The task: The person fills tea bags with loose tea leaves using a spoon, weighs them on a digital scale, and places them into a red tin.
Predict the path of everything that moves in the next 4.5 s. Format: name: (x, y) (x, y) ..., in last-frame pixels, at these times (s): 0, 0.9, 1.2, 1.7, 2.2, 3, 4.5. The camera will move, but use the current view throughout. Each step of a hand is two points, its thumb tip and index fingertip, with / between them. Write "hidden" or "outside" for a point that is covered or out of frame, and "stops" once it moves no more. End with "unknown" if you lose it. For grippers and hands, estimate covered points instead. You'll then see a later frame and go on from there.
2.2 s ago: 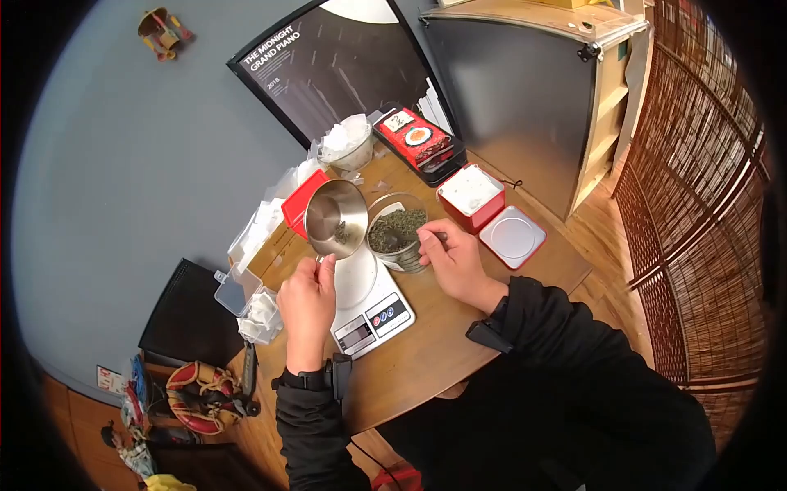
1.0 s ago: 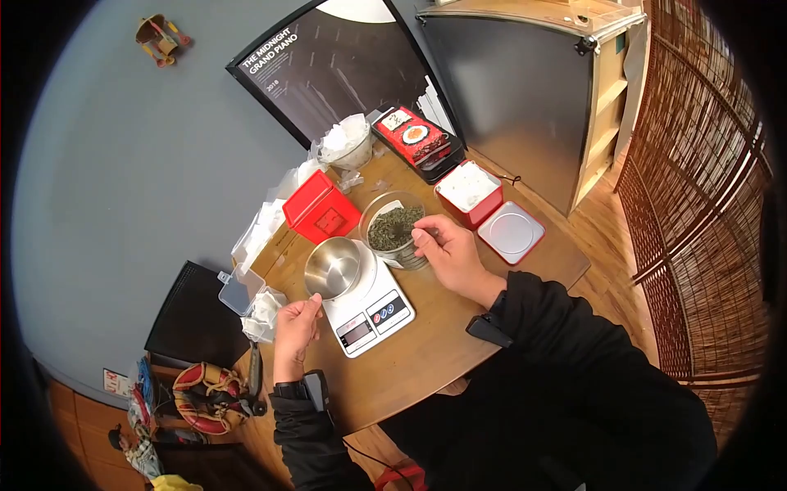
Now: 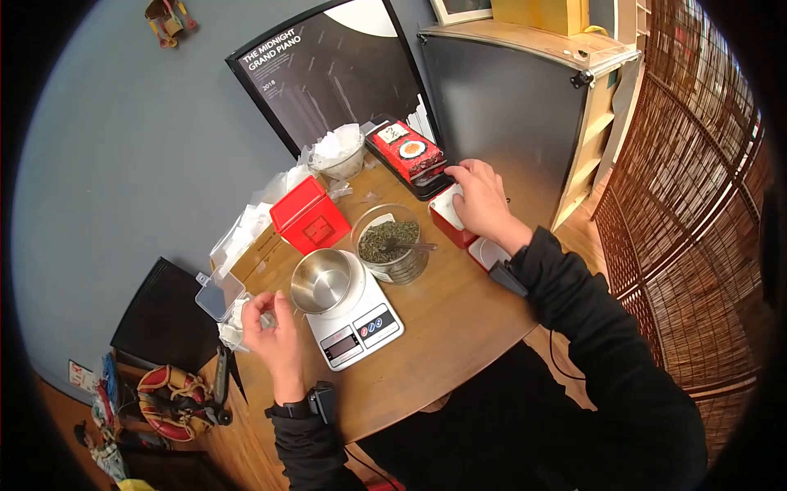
white tea bag: (451, 206) (358, 320) (341, 320) (352, 326) (354, 329) (363, 338) (321, 289)
left hand: (277, 295)/(274, 299) (343, 328)/(314, 306) (338, 325)/(325, 310) (345, 327)/(334, 328) (346, 325)/(341, 323) (358, 330)/(353, 325) (314, 299)/(312, 296)
right hand: (461, 194)/(452, 175) (366, 302)/(357, 294) (350, 315)/(338, 299) (351, 316)/(339, 304) (350, 317)/(339, 310) (364, 317)/(363, 316) (418, 220)/(421, 217)

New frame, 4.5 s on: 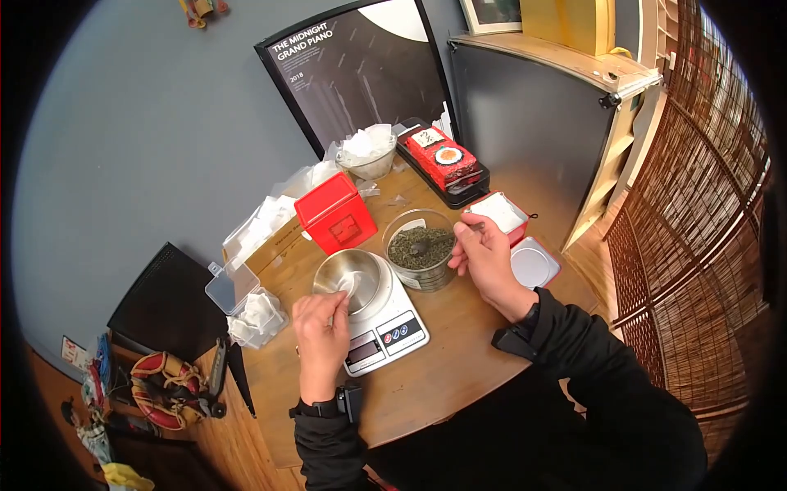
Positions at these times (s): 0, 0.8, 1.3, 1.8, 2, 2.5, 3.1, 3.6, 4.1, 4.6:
metal spoon: (441, 239) (445, 242) (446, 237) (440, 240) (405, 262) (399, 271) (399, 274) (393, 281) stops
left hand: (342, 301)/(340, 298) (344, 301)/(343, 297) (342, 301)/(339, 297) (346, 300)/(346, 296) (348, 300)/(347, 293) (354, 301)/(351, 293) (352, 303)/(352, 294) (354, 306)/(338, 281) (345, 305)/(334, 284) (351, 301)/(341, 280)
right hand: (457, 227)/(458, 225) (462, 224)/(452, 233) (478, 216)/(467, 223) (483, 220)/(468, 226) (456, 234)/(440, 242) (428, 252)/(415, 258) (422, 259)/(411, 263) (415, 267)/(404, 270) (411, 270)/(402, 272) (403, 277)/(396, 277)

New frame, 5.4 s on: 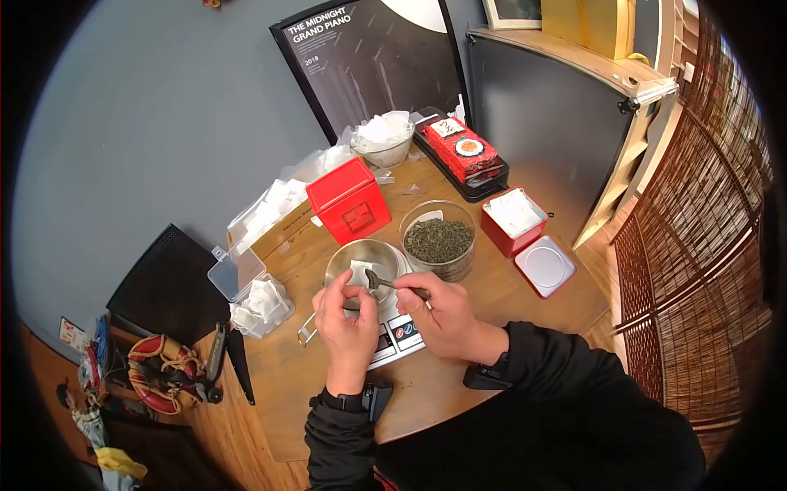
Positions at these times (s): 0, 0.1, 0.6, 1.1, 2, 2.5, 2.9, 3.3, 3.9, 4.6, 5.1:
metal spoon: (391, 285) (391, 286) (386, 288) (436, 253) (464, 237) (468, 230) (462, 244) (421, 268) (391, 279) (432, 273) (468, 243)
right hand: (401, 295)/(399, 282) (399, 298)/(398, 284) (398, 304)/(393, 288) (455, 265)/(447, 255) (499, 218)/(482, 226) (510, 213)/(491, 221) (507, 221)/(486, 230) (461, 241)/(442, 252) (397, 277)/(394, 273) (443, 276)/(435, 268) (481, 228)/(470, 236)

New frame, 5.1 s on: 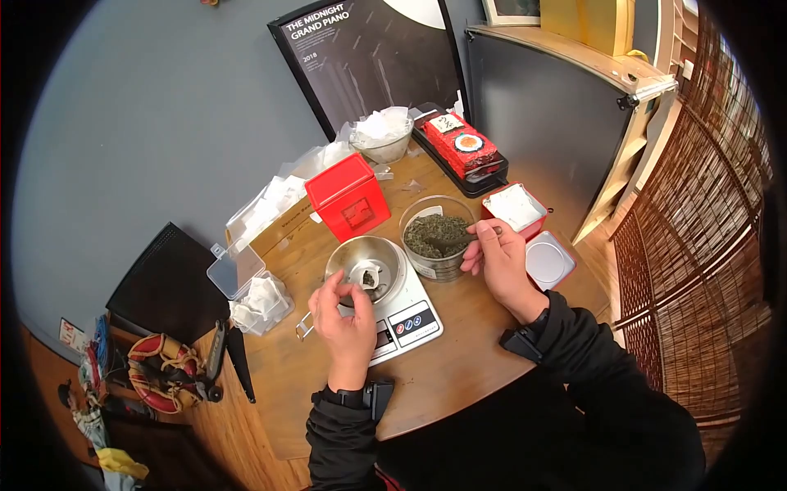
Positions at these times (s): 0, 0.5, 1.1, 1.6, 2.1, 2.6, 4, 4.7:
metal spoon: (469, 238) (468, 233) (466, 236) (416, 264) (366, 272) (350, 275) (445, 256) (444, 256)
white tea bag: (366, 276) (366, 276) (366, 276) (366, 276) (360, 277) (348, 276) (246, 295) (259, 297)
left hand: (356, 290)/(342, 273) (356, 290)/(341, 274) (356, 290)/(341, 274) (358, 291)/(344, 276) (361, 289)/(350, 275) (347, 286)/(331, 271) (238, 293)/(227, 287) (256, 296)/(242, 282)
right hand: (481, 223)/(469, 231) (501, 212)/(485, 221) (505, 213)/(488, 223) (447, 241)/(433, 250) (368, 279)/(374, 271) (352, 282)/(357, 272) (467, 247)/(456, 248) (468, 248)/(459, 249)

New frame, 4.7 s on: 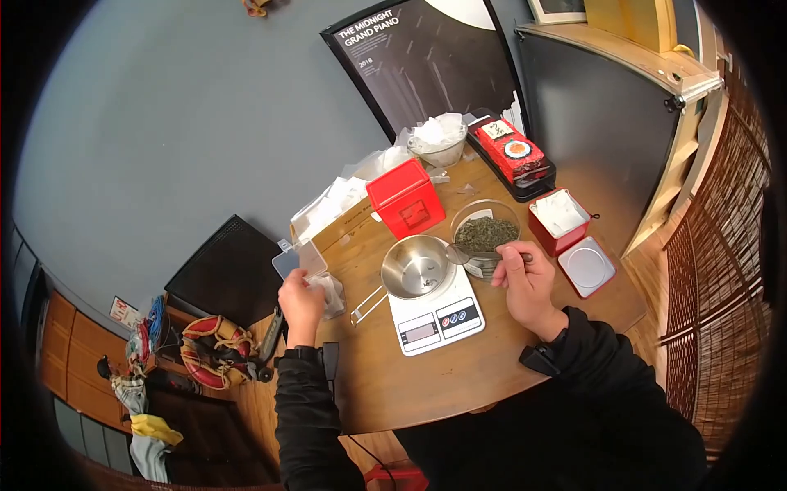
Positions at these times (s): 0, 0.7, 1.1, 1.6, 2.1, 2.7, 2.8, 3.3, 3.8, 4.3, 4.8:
metal spoon: (486, 258) (485, 258) (485, 258) (485, 258) (502, 240) (508, 242) stops
white tea bag: (318, 286) (322, 287) (320, 286) (323, 289) (327, 288) (335, 286) (337, 283) (335, 287) hidden hidden hidden
left hand: (316, 285)/(304, 272) (323, 286)/(316, 279) (318, 280)/(312, 283) (327, 283)/(319, 291) (327, 287)/(319, 292) (335, 281)/(335, 288) (337, 279)/(337, 287) (324, 266)/(310, 262) (391, 202)/(364, 175) (403, 204)/(382, 164) (402, 201)/(382, 164)
right hand: (507, 252)/(499, 252) (507, 253)/(499, 253) (507, 251)/(500, 254) (508, 253)/(501, 253) (527, 235)/(516, 234) (522, 228)/(516, 232) (520, 229)/(518, 229) (537, 273)/(541, 263) (526, 326)/(536, 314) (516, 329)/(507, 315) (538, 353)/(548, 334)

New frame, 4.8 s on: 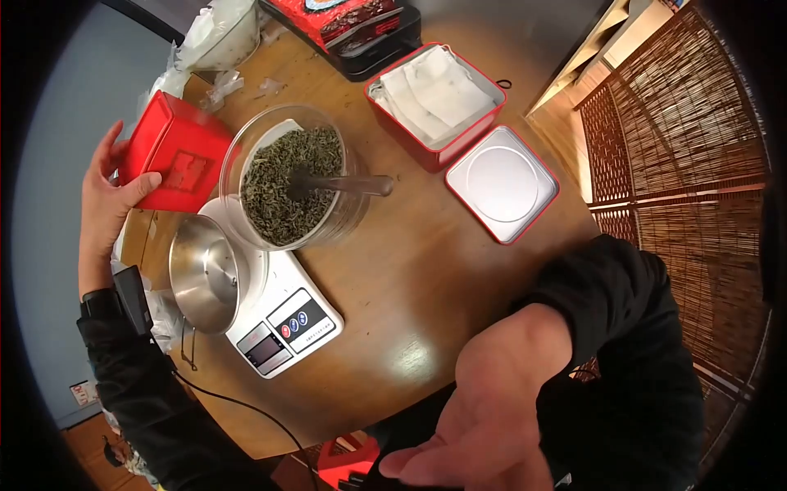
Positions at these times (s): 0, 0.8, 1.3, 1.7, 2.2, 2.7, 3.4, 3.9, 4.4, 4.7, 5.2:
red rectangular tin lid: (143, 137) (139, 142) (113, 146) (62, 261) (191, 432) (200, 402) (200, 380) (199, 382) (195, 371) stops
left hand: (157, 172)/(128, 123) (145, 179)/(114, 129) (131, 181)/(94, 132) (105, 297)/(44, 237) (225, 442)/(164, 412) (230, 413)/(173, 388) (233, 395)/(177, 363) (228, 397)/(180, 369) (223, 387)/(175, 357) (221, 384)/(173, 353) (209, 370)/(178, 350)
right hand: outside (378, 435)/(389, 463) (373, 387)/(333, 388) (363, 377)/(361, 379) (353, 352)/(386, 341) (355, 334)/(391, 315) (352, 335)/(393, 313) stops

